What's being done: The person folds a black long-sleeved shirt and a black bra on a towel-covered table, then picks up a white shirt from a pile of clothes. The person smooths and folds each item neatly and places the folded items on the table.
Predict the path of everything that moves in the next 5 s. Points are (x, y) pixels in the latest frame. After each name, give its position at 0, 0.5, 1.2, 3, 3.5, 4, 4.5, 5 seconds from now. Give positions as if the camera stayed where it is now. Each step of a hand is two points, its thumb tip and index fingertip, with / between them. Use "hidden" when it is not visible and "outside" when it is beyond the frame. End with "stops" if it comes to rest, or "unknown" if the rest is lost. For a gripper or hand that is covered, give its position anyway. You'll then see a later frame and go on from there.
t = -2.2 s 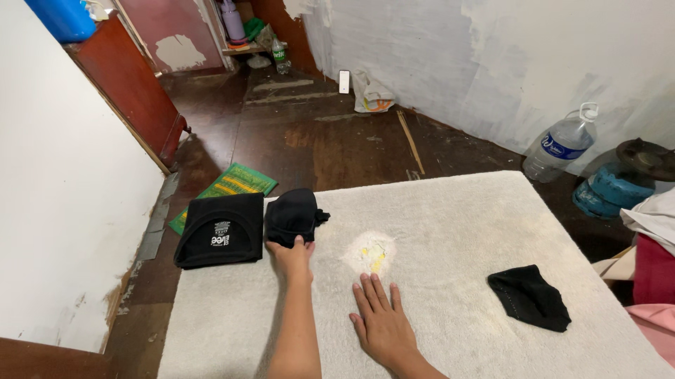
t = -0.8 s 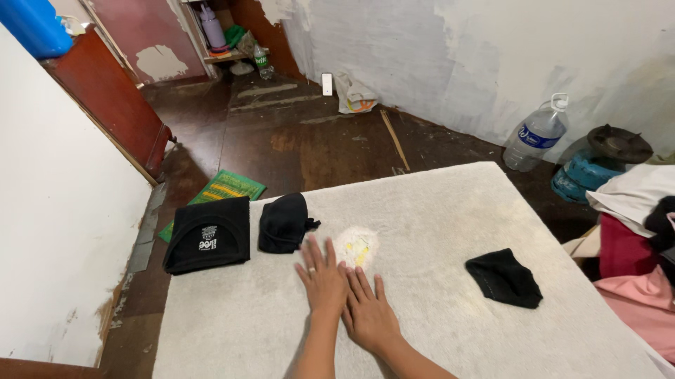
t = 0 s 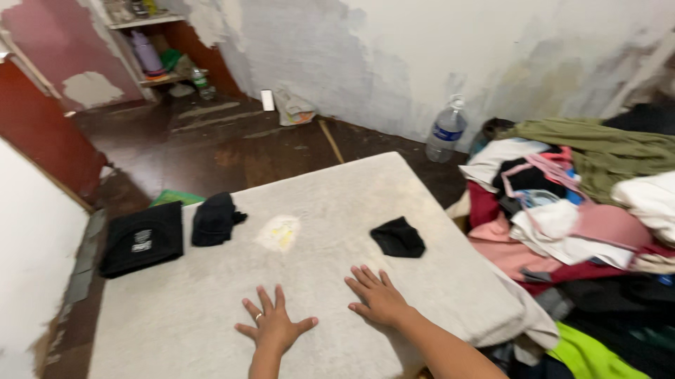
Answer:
white shirt: (650, 206) (650, 206) outside (324, 214) (231, 294) (303, 315) (321, 331) (333, 313)
left hand: (317, 324)/(277, 289) (491, 300)/(480, 226) (626, 305)/(644, 229) unknown
right hand: (352, 308)/(348, 279) (471, 263)/(468, 248) (664, 231)/outside (612, 167)/(585, 161) (514, 168)/(499, 177) (444, 183)/(434, 178) (336, 285)/(330, 279) (313, 308)/(321, 315)

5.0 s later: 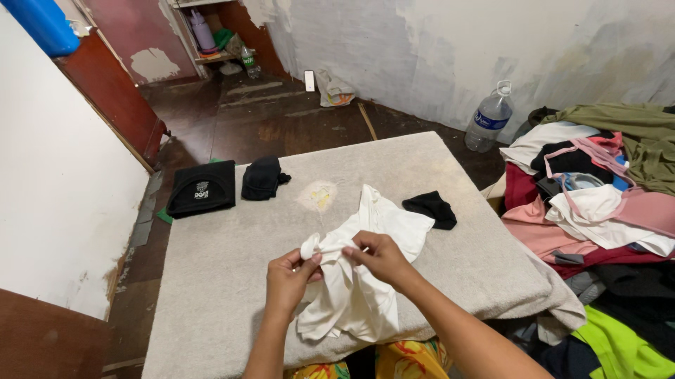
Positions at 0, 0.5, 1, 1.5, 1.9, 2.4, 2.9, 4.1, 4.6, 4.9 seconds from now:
white shirt: (359, 268) (341, 257) (357, 238) (327, 261) (324, 260) (331, 261) (334, 264) (349, 266) (345, 259) (357, 245)
left hand: (319, 257)/(320, 251) (248, 239)/(263, 233) (266, 233)/(278, 230) (255, 278)/(256, 269) (253, 232)/(261, 230) (260, 231)/(274, 226) (264, 240)/(276, 224) (327, 262)/(323, 237) (323, 229)/(319, 214) (314, 235)/(310, 221)
right hand: (344, 251)/(350, 259) (420, 192)/(410, 184) (440, 148)/(429, 149) (412, 176)/(399, 176) (385, 217)/(382, 215) (377, 228)/(372, 226) (386, 246)/(374, 239) (375, 185)/(371, 191) (382, 223)/(380, 165) (387, 183)/(376, 181)

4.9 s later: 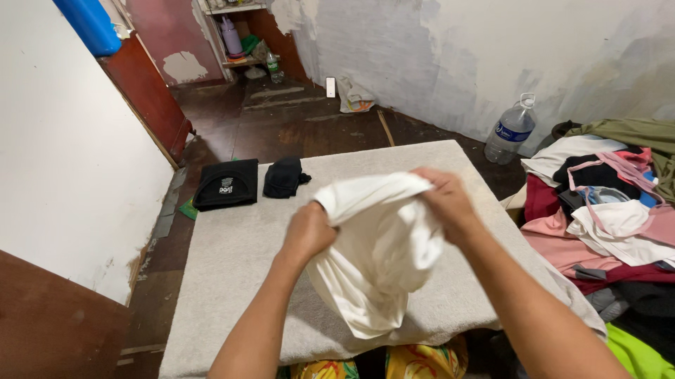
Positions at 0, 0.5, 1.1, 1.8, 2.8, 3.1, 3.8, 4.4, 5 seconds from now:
white shirt: (374, 244) (370, 242) (380, 247) (377, 245) (359, 262) (360, 279) (341, 240) (342, 274) (338, 271)
left hand: (332, 232)/(329, 219) (298, 207)/(310, 212) (337, 235)/(352, 228) (357, 218)/(379, 215) (319, 226)/(307, 232) (343, 256)/(342, 249) (215, 206)/(225, 205) (185, 284)/(189, 288) (161, 267)/(165, 265)
right hand: (408, 185)/(398, 183) (443, 204)/(445, 183) (404, 191)/(387, 178) (369, 269)/(357, 258) (393, 203)/(390, 211) (346, 245)/(337, 243) (443, 209)/(440, 202) (473, 233)/(477, 242) (488, 242)/(484, 245)

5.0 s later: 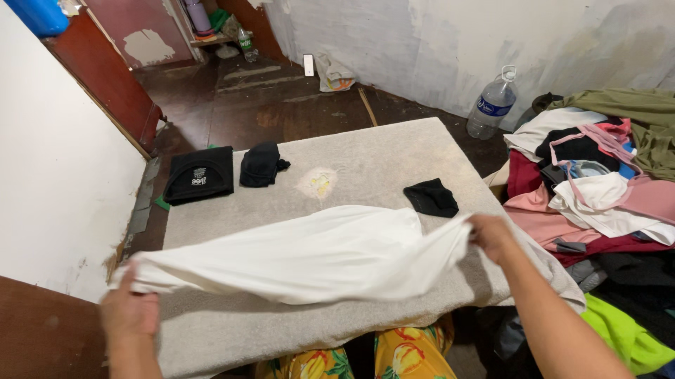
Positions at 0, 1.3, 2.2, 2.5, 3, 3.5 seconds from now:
white shirt: (322, 258) (343, 277) (343, 277) (340, 279) (331, 262) (333, 225)
left hand: (130, 268)/(136, 265) (211, 309)/(219, 318) (221, 317)/(223, 321) (198, 311)/(208, 313) (130, 274)/(145, 275) (65, 222)/(69, 221)
right hand: (472, 218)/(468, 221) (461, 262)/(474, 274) (458, 248)/(464, 250) (462, 240)/(461, 236) (508, 179)/(498, 182) (581, 135)/(568, 133)

